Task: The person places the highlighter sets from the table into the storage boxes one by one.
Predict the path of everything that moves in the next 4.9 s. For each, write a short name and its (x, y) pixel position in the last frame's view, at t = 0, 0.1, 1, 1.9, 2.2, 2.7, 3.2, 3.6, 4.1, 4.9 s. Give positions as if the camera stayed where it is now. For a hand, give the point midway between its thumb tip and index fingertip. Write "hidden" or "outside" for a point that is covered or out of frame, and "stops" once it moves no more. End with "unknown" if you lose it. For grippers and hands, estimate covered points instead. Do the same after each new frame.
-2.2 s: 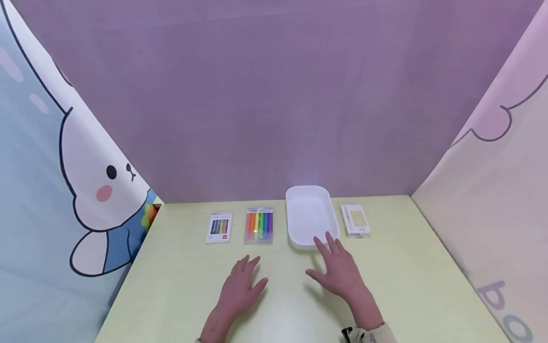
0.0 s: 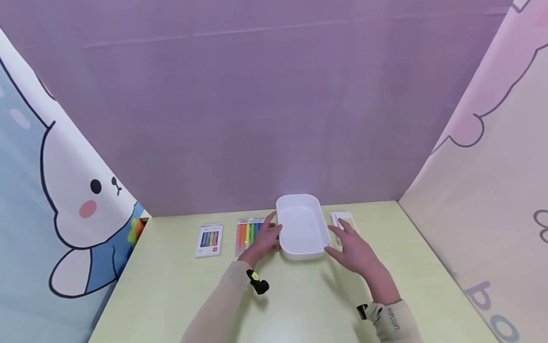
white highlighter box with yellow panel: (344, 223) (344, 223) (344, 223) (343, 223) (342, 223) (344, 223) (349, 215) (344, 200) (328, 193) (302, 203)
right hand: (326, 237) (330, 232) (342, 209) (342, 223) (341, 224) (342, 222) (347, 213) (343, 198) (327, 192) (300, 201)

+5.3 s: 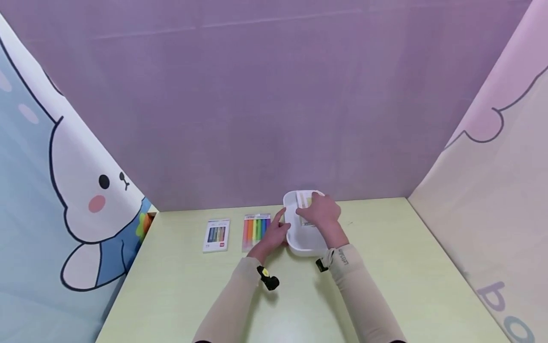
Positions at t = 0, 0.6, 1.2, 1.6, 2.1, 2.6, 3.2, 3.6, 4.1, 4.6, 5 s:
white highlighter box with yellow panel: (307, 205) (306, 211) (306, 215) (306, 225) stops
left hand: (286, 215) (287, 216) (286, 217) (286, 216) (287, 218) (286, 216) (286, 217) (286, 218) (283, 215) (274, 228) (262, 233)
right hand: (304, 203) (303, 209) (303, 211) (311, 207) (323, 203) (328, 210) (327, 215) stops

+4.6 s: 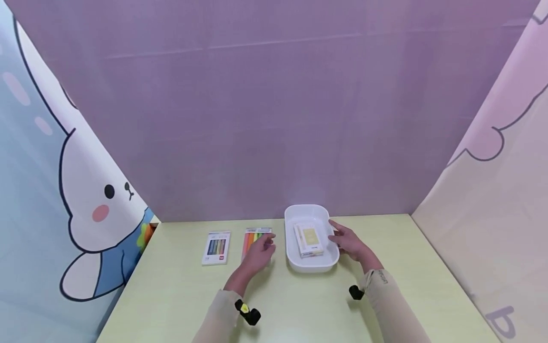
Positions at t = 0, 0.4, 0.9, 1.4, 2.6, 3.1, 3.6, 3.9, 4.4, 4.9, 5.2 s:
clear pack of rainbow highlighters: (256, 241) (256, 241) (256, 241) (258, 246) (256, 241) (263, 232) (280, 226) (289, 224) (301, 223) (308, 233) (306, 235)
left hand: (273, 241) (262, 246) (260, 248) (261, 249) (256, 241) (262, 234) (280, 226) (289, 225) (302, 224) (307, 227) (305, 229)

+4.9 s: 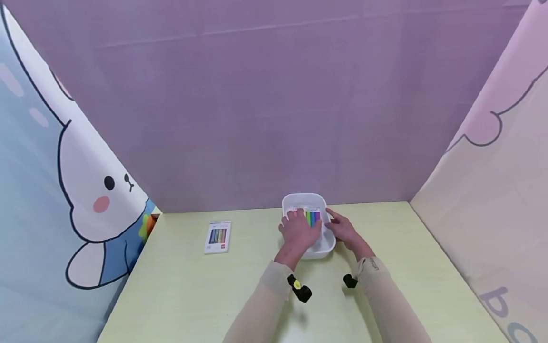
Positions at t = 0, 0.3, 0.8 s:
left hand: (309, 215) (306, 218) (288, 228)

